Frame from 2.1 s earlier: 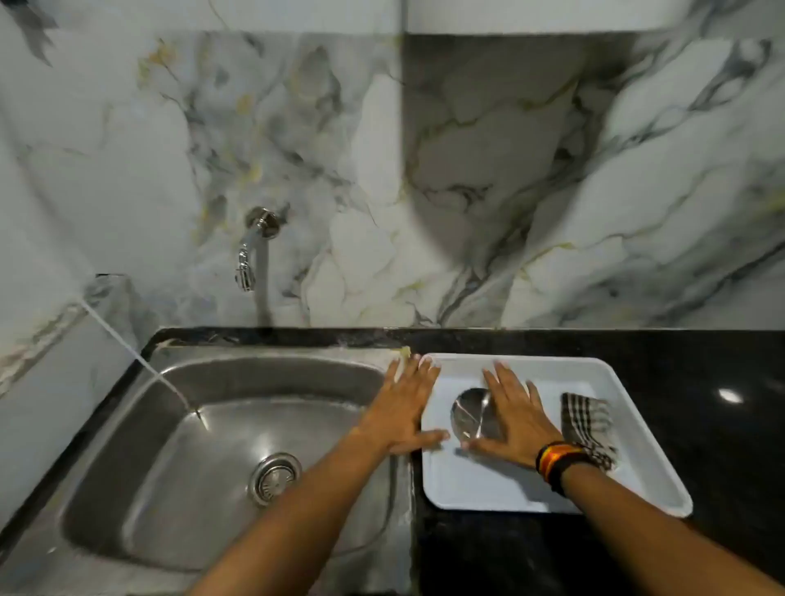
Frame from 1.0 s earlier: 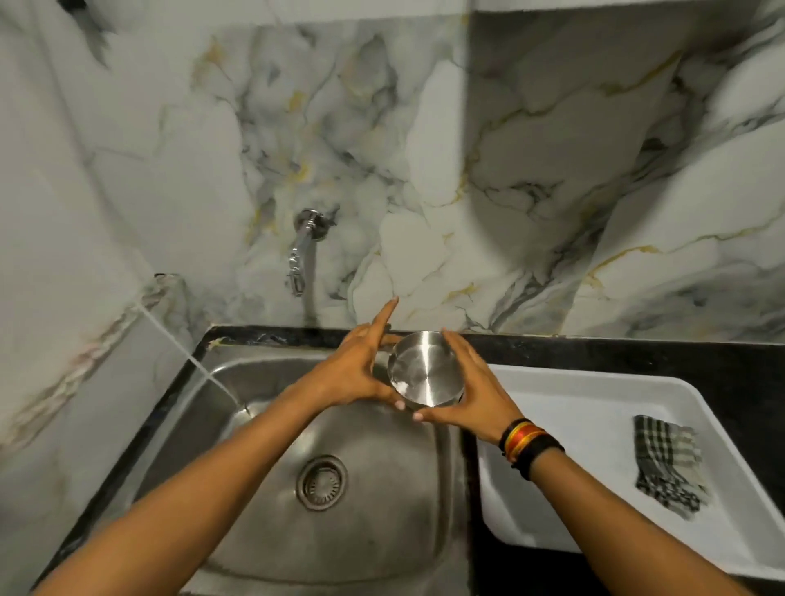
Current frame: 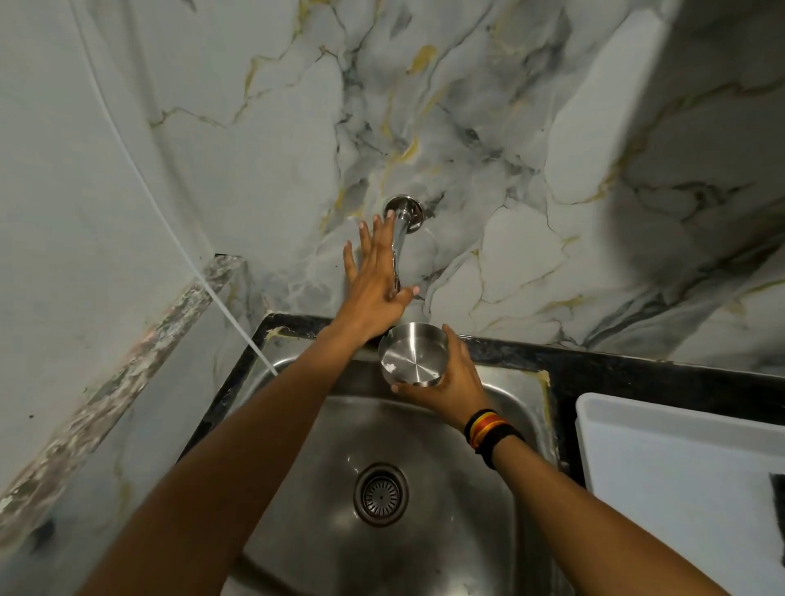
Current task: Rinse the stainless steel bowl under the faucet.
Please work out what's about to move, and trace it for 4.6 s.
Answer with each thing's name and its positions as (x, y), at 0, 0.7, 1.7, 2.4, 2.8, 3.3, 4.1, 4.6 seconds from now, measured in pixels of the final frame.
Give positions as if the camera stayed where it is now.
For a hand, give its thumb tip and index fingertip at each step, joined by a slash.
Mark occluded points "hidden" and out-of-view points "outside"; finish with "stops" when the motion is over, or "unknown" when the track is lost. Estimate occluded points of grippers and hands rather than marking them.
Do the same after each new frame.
small stainless steel bowl: (413, 355) (411, 336) (403, 351) (450, 397) (474, 410) (465, 375) (452, 450) (443, 472)
left hand: (419, 288)/(384, 214) (416, 278)/(383, 218) (419, 273)/(379, 220) (435, 274)/(392, 224) (438, 287)/(400, 224) (429, 298)/(411, 228) (424, 310)/(416, 233) (427, 314)/(416, 233)
right hand: (392, 386)/(445, 323) (385, 364)/(442, 307) (380, 385)/(428, 322) (438, 441)/(477, 355) (501, 458)/(478, 372) (501, 394)/(456, 365) (457, 501)/(434, 397) (444, 520)/(428, 422)

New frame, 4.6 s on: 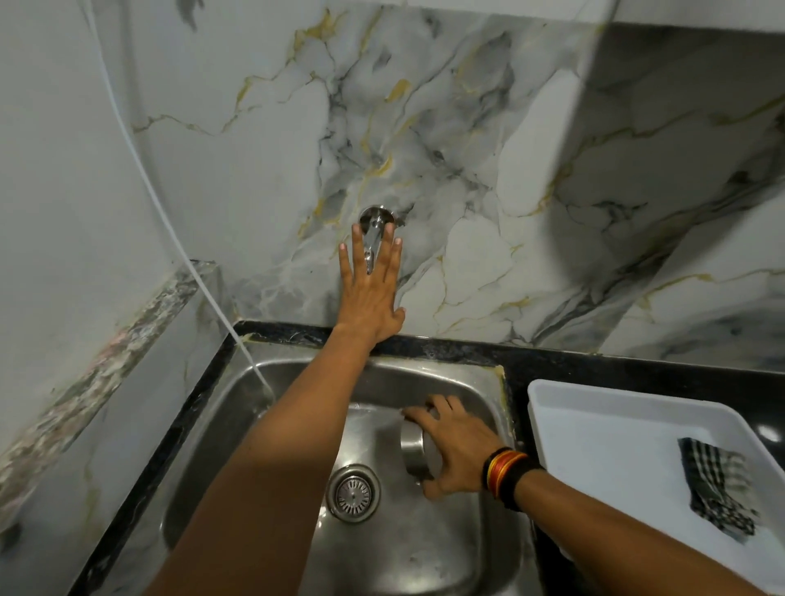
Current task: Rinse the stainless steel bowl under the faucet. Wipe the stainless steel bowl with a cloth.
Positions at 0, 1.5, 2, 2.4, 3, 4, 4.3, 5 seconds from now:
small stainless steel bowl: (420, 449) (667, 430) (651, 434) (588, 406) (564, 409) (584, 408) (565, 418) (563, 416)
black and white checkered cloth: (719, 487) (749, 482) (740, 464) (677, 410) (604, 465) (619, 440) (599, 418) (613, 451)
left hand: (401, 310)/(392, 237) (713, 494)/(621, 362) (681, 494)/(610, 361) (617, 463)/(548, 335) (565, 477)/(538, 333) (601, 471)/(546, 336) (587, 474)/(529, 334) (585, 479)/(528, 339)
right hand: (422, 490)/(404, 406) (694, 486)/(724, 453) (718, 474)/(721, 461) (644, 429)/(636, 369) (576, 460)/(530, 424) (570, 414)/(557, 413) (579, 441)/(554, 418) (579, 439)/(550, 420)

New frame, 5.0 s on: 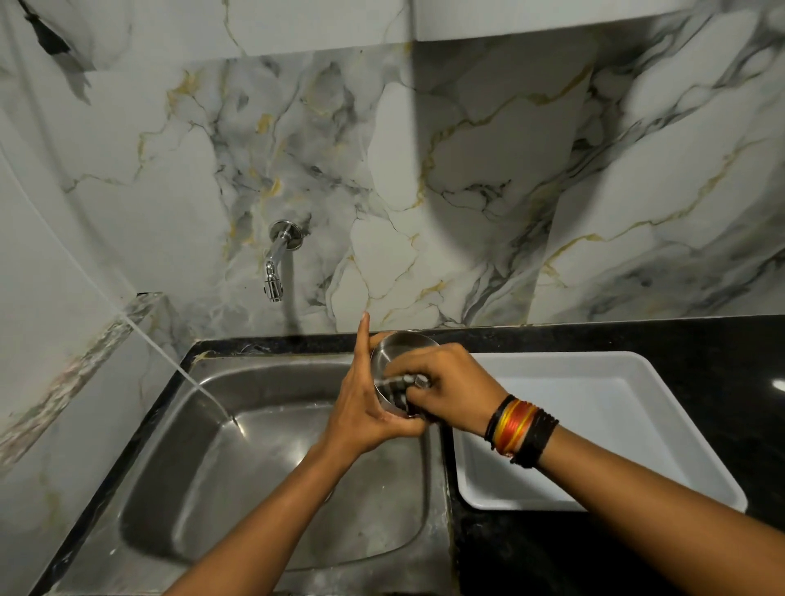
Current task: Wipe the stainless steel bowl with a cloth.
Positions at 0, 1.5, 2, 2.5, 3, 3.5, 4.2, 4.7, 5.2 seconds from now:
small stainless steel bowl: (406, 371) (383, 361) (375, 357) (374, 349) (370, 356) (375, 368) (386, 384) (366, 375) (348, 366)
black and white checkered cloth: (406, 387) (438, 359) (415, 383) (399, 368) (428, 356) (416, 350) (405, 357) (356, 362) (338, 383)
left hand: (430, 423)/(369, 311) (327, 332)/(371, 324) (324, 335)/(362, 334) (320, 334)/(377, 333) (316, 348)/(376, 340) (328, 347)/(387, 350) (311, 353)/(388, 353) unknown
right hand: (415, 388)/(388, 375) (434, 356)/(438, 335) (412, 415)/(418, 355) (423, 421)/(393, 376) (440, 340)/(411, 330) (414, 327)/(391, 323) (379, 323)/(362, 330) (347, 406)/(337, 410) (385, 392)/(369, 394)

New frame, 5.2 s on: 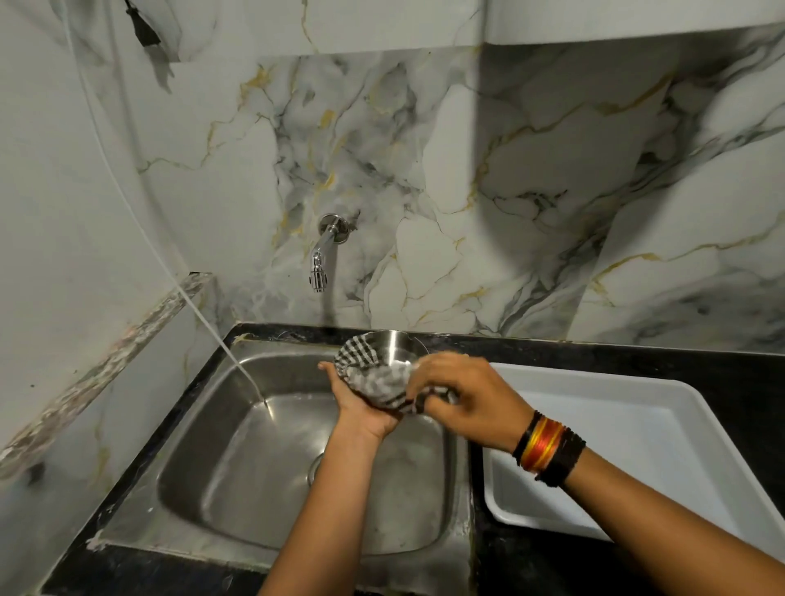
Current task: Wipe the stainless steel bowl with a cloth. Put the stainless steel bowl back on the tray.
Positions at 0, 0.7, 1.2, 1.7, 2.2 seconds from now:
small stainless steel bowl: (385, 362) (441, 399) (509, 414) (564, 432) (561, 444)
black and white checkered cloth: (380, 377) (651, 403) (631, 435) stops
left hand: (327, 361)/(392, 358) (390, 377)/(446, 384) (460, 386)/(510, 395) (520, 410)/(537, 426) (530, 394)/(517, 404)
right hand: (426, 392)/(410, 391) (660, 343)/(675, 358) (617, 458)/(629, 431) (602, 427)/(600, 436) (596, 448)/(597, 447)

